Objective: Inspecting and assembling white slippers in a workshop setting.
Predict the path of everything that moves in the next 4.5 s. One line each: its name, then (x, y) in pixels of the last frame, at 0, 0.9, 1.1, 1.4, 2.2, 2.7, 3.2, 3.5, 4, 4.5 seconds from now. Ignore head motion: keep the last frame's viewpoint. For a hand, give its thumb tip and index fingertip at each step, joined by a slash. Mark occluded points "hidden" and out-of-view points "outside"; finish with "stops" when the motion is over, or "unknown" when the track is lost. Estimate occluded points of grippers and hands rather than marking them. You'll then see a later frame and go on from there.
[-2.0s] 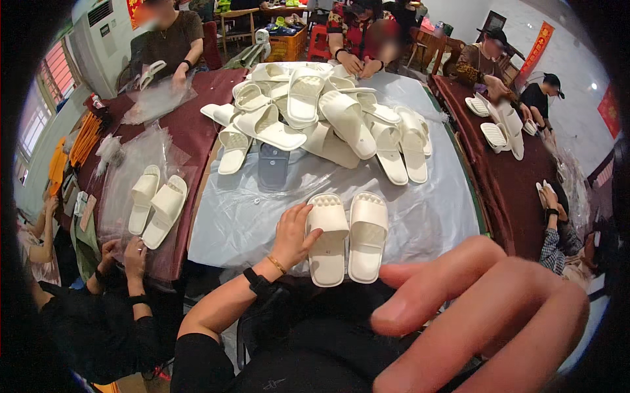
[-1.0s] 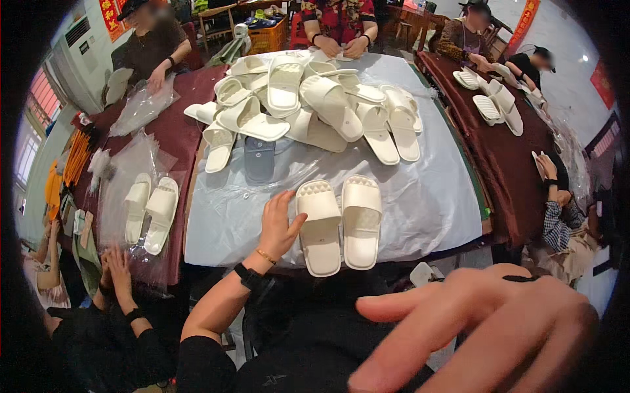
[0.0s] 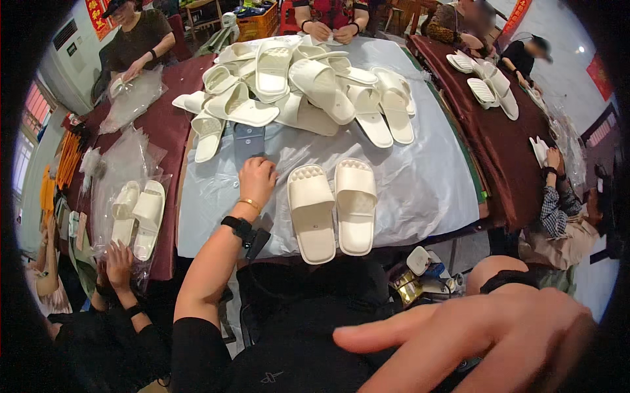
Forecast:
right hand: (357, 277)/(348, 176) (358, 265)/(333, 218) (352, 271)/(324, 235) (355, 272)/(321, 254) (337, 169)/(329, 170) (295, 162)/(287, 154) (294, 162)/(294, 163) (294, 160)/(293, 159) (364, 123)/(363, 124) (452, 135)/(451, 133)

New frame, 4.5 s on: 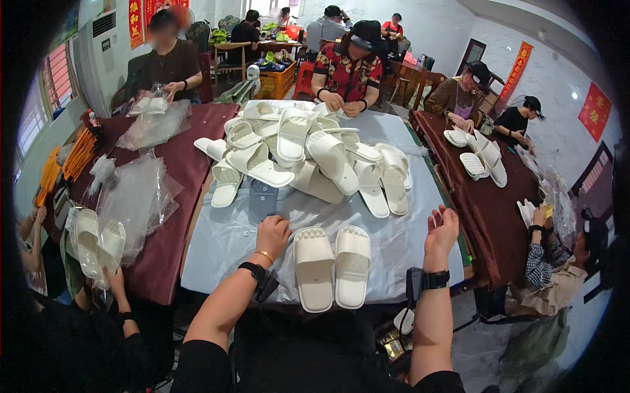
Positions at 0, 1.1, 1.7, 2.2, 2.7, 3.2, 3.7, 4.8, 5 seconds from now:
bundle of clear plastic ties: (298, 218) (269, 228) stops
thin clear plastic tie: hidden (332, 283) (329, 293) (353, 318) (335, 288) hidden hidden hidden hidden
left hand: (290, 228)/(289, 224) (338, 295)/(338, 297) (336, 310)/(334, 313) (304, 276)/(306, 275) (294, 248)/(292, 244) (300, 235)/(290, 236) (305, 226)/(301, 227) (354, 243)/(352, 242) (350, 237)/(347, 237)
right hand: (444, 209)/(443, 208) (335, 268)/(330, 271) (331, 289)/(327, 287) (357, 320)/(355, 320) (339, 288)/(337, 291) (327, 282)/(327, 284) (350, 287)/(351, 283) (343, 281)/(349, 275) (344, 281)/(348, 274)

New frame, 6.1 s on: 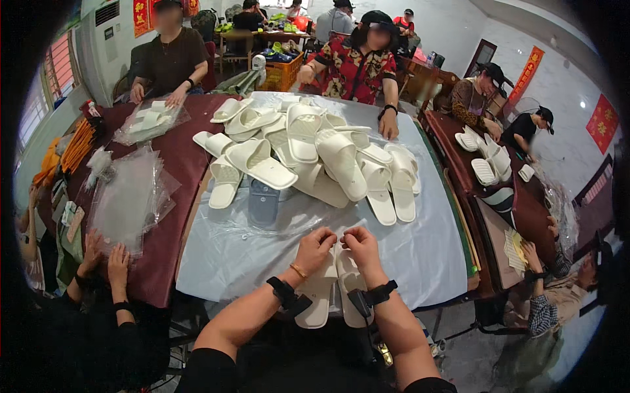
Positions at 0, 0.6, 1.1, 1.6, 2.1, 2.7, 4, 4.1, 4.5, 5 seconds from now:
white slipper: (317, 290) (317, 290) (317, 290) (317, 290) (317, 290) (317, 290) (317, 290) (317, 290) (307, 285) (325, 271)
white slipper: (351, 287) (351, 287) (351, 287) (351, 287) (351, 287) (351, 287) (351, 287) (351, 287) (344, 275) (356, 247)
left hand: (333, 237)/(332, 237) (337, 242)/(335, 240) (338, 242)/(336, 240) (336, 242)/(335, 241) (336, 242)/(334, 239) (338, 244)/(336, 242) (299, 236)/(296, 221) (295, 236)/(292, 219) (295, 244)/(291, 227) (296, 245)/(293, 228)
right hand: (347, 234)/(344, 234) (345, 236)/(343, 236) (346, 237)/(344, 237) (342, 240)/(341, 240) (342, 239)/(340, 240) (341, 242)/(339, 243) (362, 265)/(365, 261) (360, 276)/(364, 270) (330, 285)/(349, 278) (350, 263)/(359, 262)

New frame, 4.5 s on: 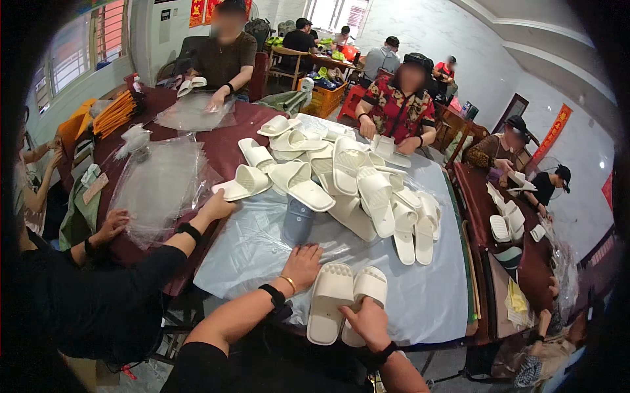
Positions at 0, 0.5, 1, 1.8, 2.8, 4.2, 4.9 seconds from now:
white slipper: (330, 303) (349, 293) (379, 172) (352, 170) stops
white slipper: (367, 300) (382, 278) (392, 176) (382, 167) stops
white slipper: (499, 228) (499, 228) (499, 228) (499, 228) (505, 234) (342, 279) (327, 292)
white slipper: hidden hidden hidden hidden (514, 238) (397, 318) (375, 304)
left hand: (319, 264)/(319, 249) (321, 266)/(321, 250) (311, 266)/(313, 250) (313, 266)/(315, 251) (315, 269)/(316, 253) (309, 267)/(315, 271) (296, 254)/(308, 246)
right hand: (344, 308)/(363, 305) (369, 291)/(376, 292) (377, 201)/(389, 195) (490, 249)/(500, 244) (503, 258)/(505, 259) (407, 325)/(403, 314) (386, 336)/(373, 340)

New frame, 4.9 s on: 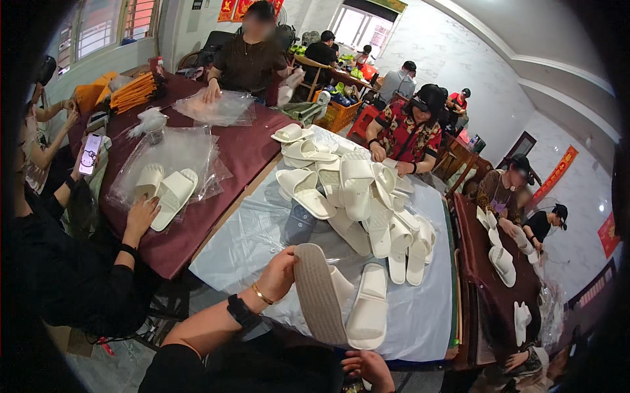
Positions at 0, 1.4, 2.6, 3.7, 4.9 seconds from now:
white slipper: (321, 293) (326, 301) (332, 298) (330, 306) (334, 301)
bundle of clear plastic ties: hidden (293, 250) (314, 217) (346, 260) (285, 242)
left hand: (295, 256)/(307, 250) (291, 317)/(298, 310) (297, 228)/(296, 237) (327, 265)/(323, 265) (328, 275)/(331, 253)
right hand: (368, 348)/(355, 350) (335, 326)/(336, 317) (352, 292)/(354, 281) (347, 267)/(341, 268) (451, 305)/(448, 303)

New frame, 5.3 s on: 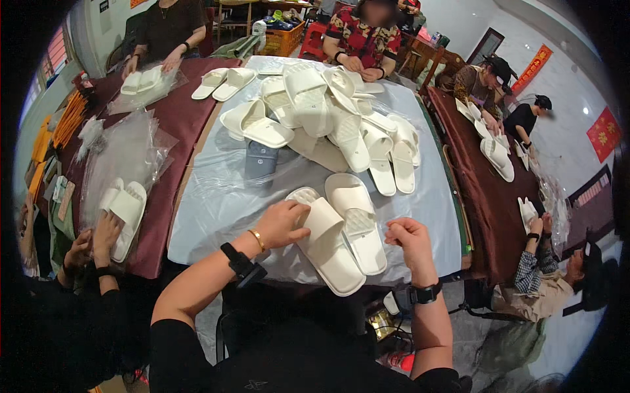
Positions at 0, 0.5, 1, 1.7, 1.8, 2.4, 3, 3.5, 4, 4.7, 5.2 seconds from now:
white slipper: (326, 242) (326, 242) (326, 242) (326, 242) (326, 242) (326, 242) (326, 242) (322, 251) (322, 261) stops
thin clear plastic tie: (384, 226) (332, 232) (353, 222) (352, 250) (351, 250) (344, 248) hidden hidden hidden hidden hidden
left hand: (309, 229)/(308, 207) (329, 228)/(333, 231) (284, 182)/(288, 185) (230, 180)/(234, 179) (235, 184)/(237, 180) (264, 184)/(265, 179) (301, 214)/(298, 212) (314, 228)/(306, 232) (304, 204)/(305, 212) (339, 204)/(335, 207) (342, 204)/(340, 203)
right hand: (396, 225)/(391, 224) (331, 240)/(326, 243) (361, 222)/(354, 225) (356, 257)/(356, 260) (355, 257)/(355, 260) (346, 253)/(345, 257) (328, 244)/(324, 248) (317, 254)/(310, 246) (335, 259)/(331, 260) (352, 245)/(350, 239) (356, 236)/(356, 234)

